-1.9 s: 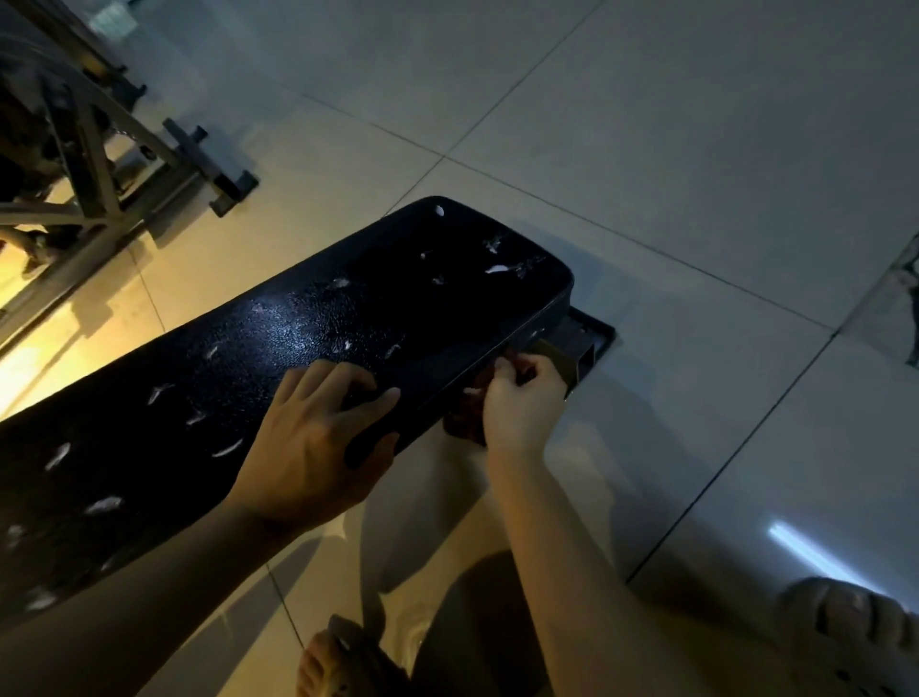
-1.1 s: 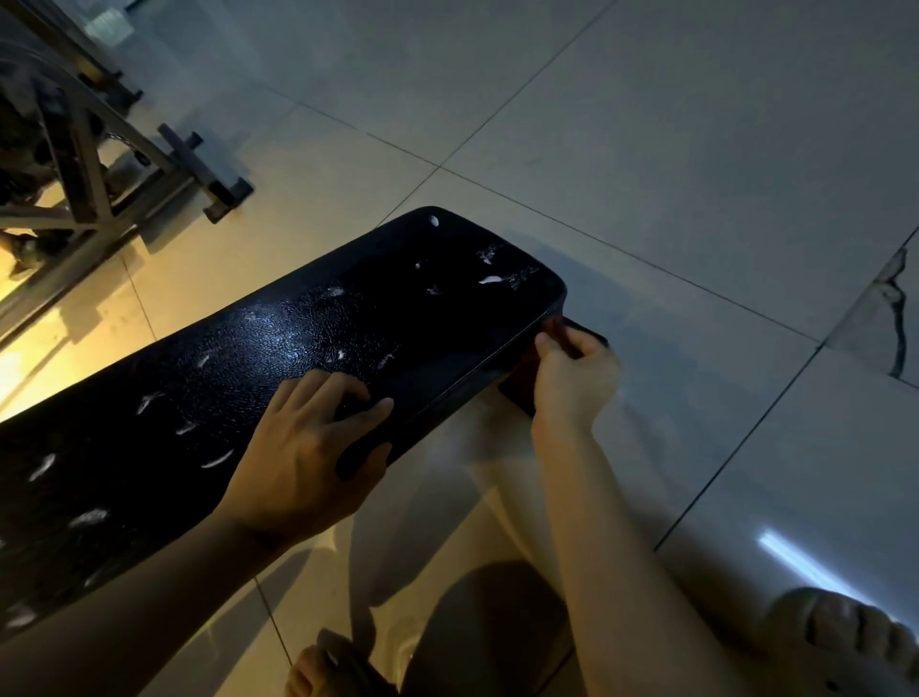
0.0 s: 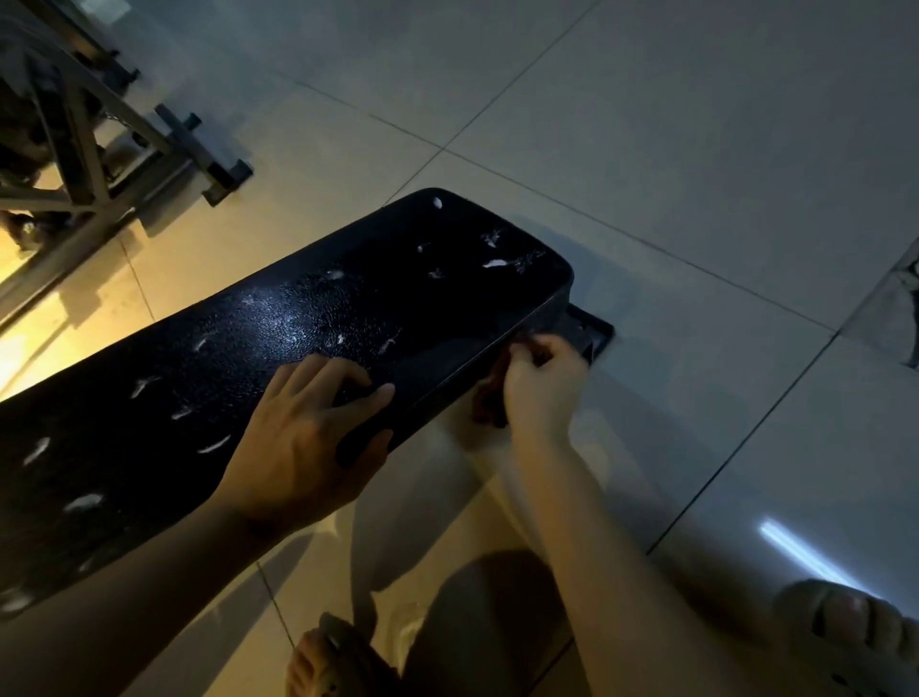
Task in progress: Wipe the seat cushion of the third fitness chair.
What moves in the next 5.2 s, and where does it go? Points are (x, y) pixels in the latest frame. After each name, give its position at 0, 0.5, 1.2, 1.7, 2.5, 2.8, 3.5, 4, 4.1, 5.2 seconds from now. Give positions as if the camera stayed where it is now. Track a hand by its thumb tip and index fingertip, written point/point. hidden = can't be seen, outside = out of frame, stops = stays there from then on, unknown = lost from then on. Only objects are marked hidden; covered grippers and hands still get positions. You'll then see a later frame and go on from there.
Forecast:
dark red cleaning cloth: (497, 382) (551, 336) (522, 362) (526, 354) (532, 362) (501, 380) (544, 334) (518, 361) (496, 381) (498, 378)
right hand: (526, 345)/(520, 341) (556, 321)/(547, 322) (536, 327)/(530, 329) (546, 327)/(539, 329) (553, 332)/(550, 307) (509, 361)/(512, 331) (574, 310)/(580, 304) (531, 343)/(537, 326) (511, 362)/(517, 340) (519, 348)/(519, 340)

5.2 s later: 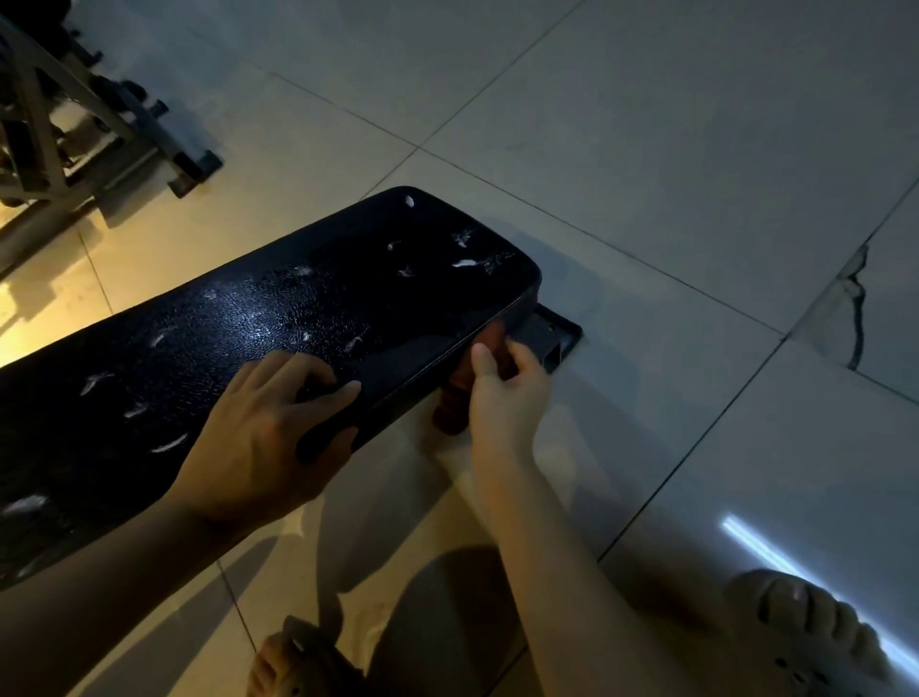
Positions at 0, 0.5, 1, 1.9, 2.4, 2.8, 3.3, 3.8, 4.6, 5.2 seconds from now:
dark red cleaning cloth: (465, 377) (477, 368) (417, 425) (347, 511) (243, 368) outside outside outside outside outside
left hand: (346, 430)/(349, 387) (348, 431)/(348, 386) (347, 428)/(348, 384) (339, 418)/(355, 386) (244, 419)/(240, 361) outside outside outside outside outside
right hand: (486, 347)/(487, 339) (504, 331)/(511, 332) (441, 376)/(446, 375) (357, 449)/(363, 452) (254, 322)/(264, 319) outside outside outside outside outside

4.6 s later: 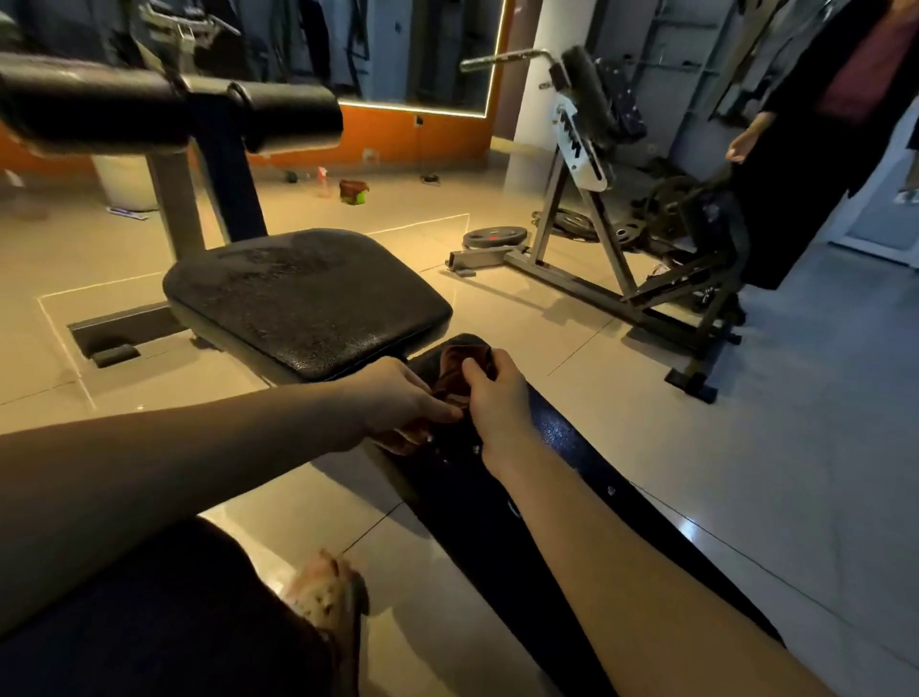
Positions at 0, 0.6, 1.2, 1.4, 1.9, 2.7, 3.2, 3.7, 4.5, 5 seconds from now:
dark red cleaning cloth: (455, 379) (504, 383) (490, 353) (456, 363) (469, 342) (386, 408) hidden hidden hidden hidden
left hand: (460, 415)/(449, 422) (420, 380)/(411, 372) (421, 386)/(410, 374) (418, 385)/(410, 372) (413, 384)/(409, 373) (358, 392)/(363, 382) (368, 396)/(365, 382) (371, 396)/(358, 383) (415, 416)/(357, 388) (391, 427)/(353, 395)
right hand: (469, 357)/(463, 349) (509, 353)/(498, 351) (491, 338)/(488, 342) (459, 361)/(455, 364) (457, 333)/(468, 343) (385, 407)/(390, 405) (421, 391)/(427, 392) (449, 372)/(454, 372) (472, 450)/(475, 444) (434, 482)/(431, 473)

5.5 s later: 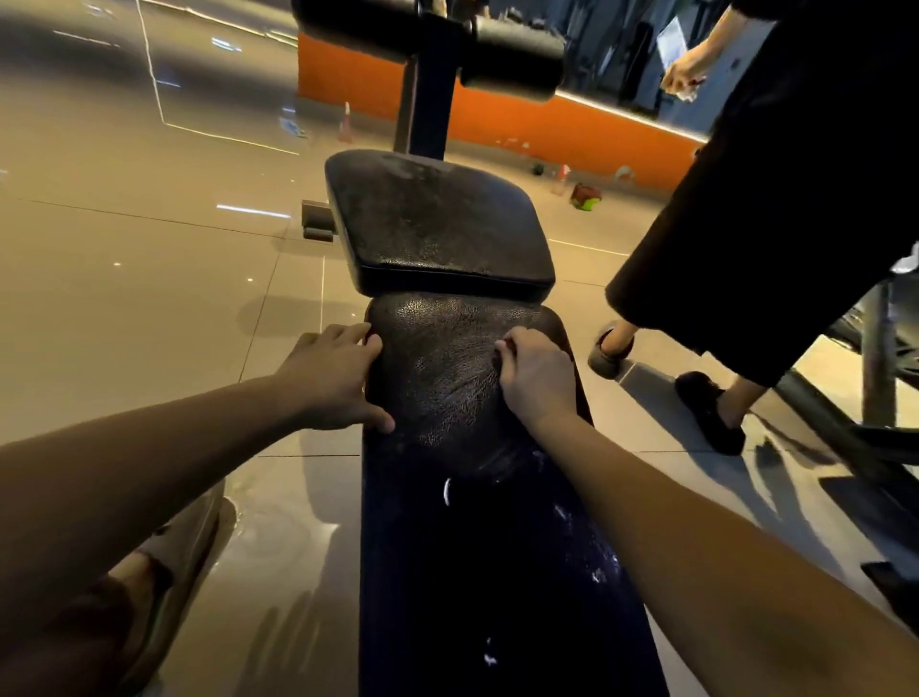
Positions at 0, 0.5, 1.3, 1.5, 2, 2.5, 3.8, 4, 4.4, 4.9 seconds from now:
left hand: (399, 424)/(381, 336) (394, 427)/(380, 338) (393, 428)/(379, 331) (393, 427)/(376, 329) (390, 426)/(378, 329) (396, 427)/(383, 332) (447, 488)/(412, 359) (444, 488)/(410, 360) (436, 483)/(410, 362) (412, 479)/(407, 359)
right hand: (503, 342)/(509, 351) (520, 373)/(528, 373) (502, 312)/(510, 315) (408, 480)/(415, 469) (445, 382)/(451, 378) (512, 338)/(517, 339) (494, 487)/(501, 478) (516, 413)/(520, 409) (465, 525)/(468, 512) (463, 395)/(470, 390)

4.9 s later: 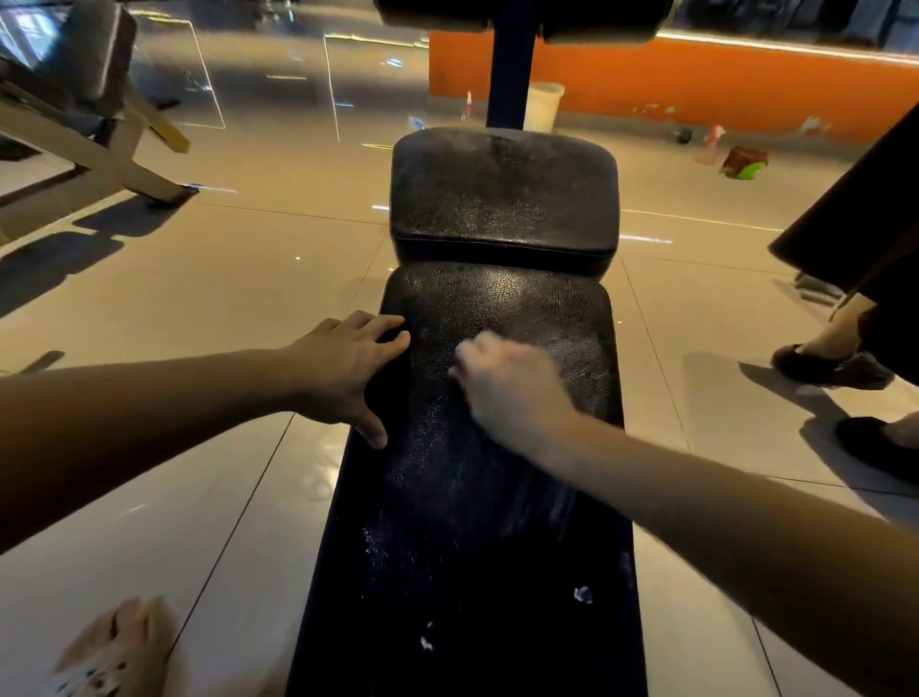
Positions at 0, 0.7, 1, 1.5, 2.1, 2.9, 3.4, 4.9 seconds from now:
left hand: (392, 444)/(413, 327) (371, 426)/(409, 325) (374, 426)/(409, 325) (343, 401)/(377, 317) (368, 401)/(389, 318) (372, 425)/(407, 322) (384, 435)/(409, 321) (381, 434)/(408, 318)
right hand: (455, 366)/(467, 362) (386, 484)/(383, 465) (465, 304)/(477, 300) (383, 348)/(392, 335) (461, 297)/(475, 296) (449, 461)/(448, 449) (523, 360)/(532, 356) (509, 331)/(515, 328)

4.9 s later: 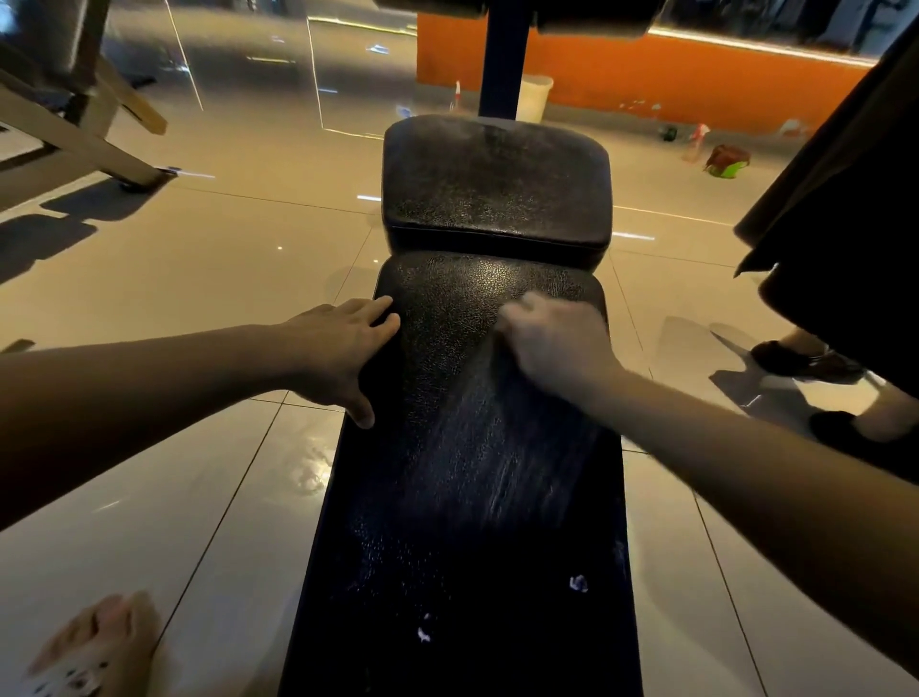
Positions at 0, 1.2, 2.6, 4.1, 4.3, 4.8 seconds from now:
left hand: (376, 425)/(403, 308) (369, 423)/(377, 332) (337, 608)/(353, 449) (339, 629)/(385, 464) (340, 633)/(382, 464) (339, 618)/(383, 458)
right hand: (505, 321)/(511, 319) (409, 431)/(418, 421) (429, 453)/(442, 439) outside (560, 546)/(559, 526) (563, 573)/(553, 556)

